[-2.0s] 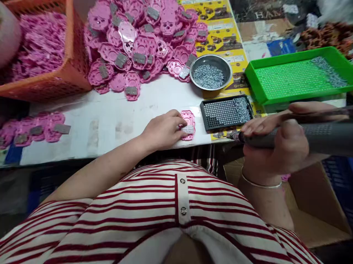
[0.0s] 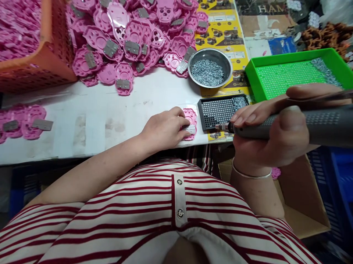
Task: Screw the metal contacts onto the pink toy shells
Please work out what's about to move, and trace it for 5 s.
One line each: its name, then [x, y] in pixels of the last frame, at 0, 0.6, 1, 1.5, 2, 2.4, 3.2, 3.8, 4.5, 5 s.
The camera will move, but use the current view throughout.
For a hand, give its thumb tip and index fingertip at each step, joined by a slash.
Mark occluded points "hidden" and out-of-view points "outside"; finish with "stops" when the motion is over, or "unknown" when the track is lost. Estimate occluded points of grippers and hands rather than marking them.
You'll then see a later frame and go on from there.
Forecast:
grey electric screwdriver: [309, 126] [292, 120] [283, 112] [276, 102] [280, 108] [283, 113] [276, 110] [271, 103] [299, 107] [324, 111]
right hand: [278, 103]/[295, 90] [260, 107]/[263, 85] [243, 105]/[244, 88] [222, 104]/[228, 85] unknown

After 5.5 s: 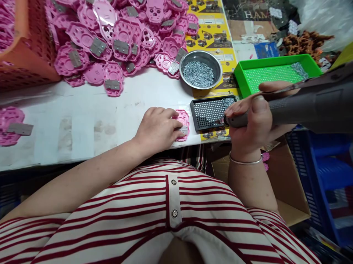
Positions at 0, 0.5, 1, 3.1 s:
grey electric screwdriver: [298, 106] [289, 123] [260, 124] [250, 106]
left hand: [182, 131]/[180, 127] [192, 135]/[194, 120] [191, 139]/[188, 136] [182, 135]/[183, 123]
right hand: [255, 100]/[257, 88] [316, 92]/[293, 91] [226, 111]/[229, 63] [197, 115]/[207, 91]

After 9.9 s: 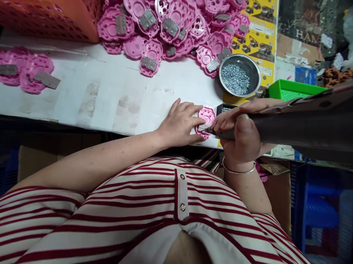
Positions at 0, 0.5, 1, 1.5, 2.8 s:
grey electric screwdriver: [287, 128] outside [343, 140] outside outside
left hand: [203, 136]/[204, 124] [203, 140]/[202, 126] [202, 140]/[201, 125] [207, 138]/[207, 118] [232, 135]/[232, 135]
right hand: [235, 119]/[236, 106] [327, 130]/[338, 119] [302, 122]/[308, 109] outside outside

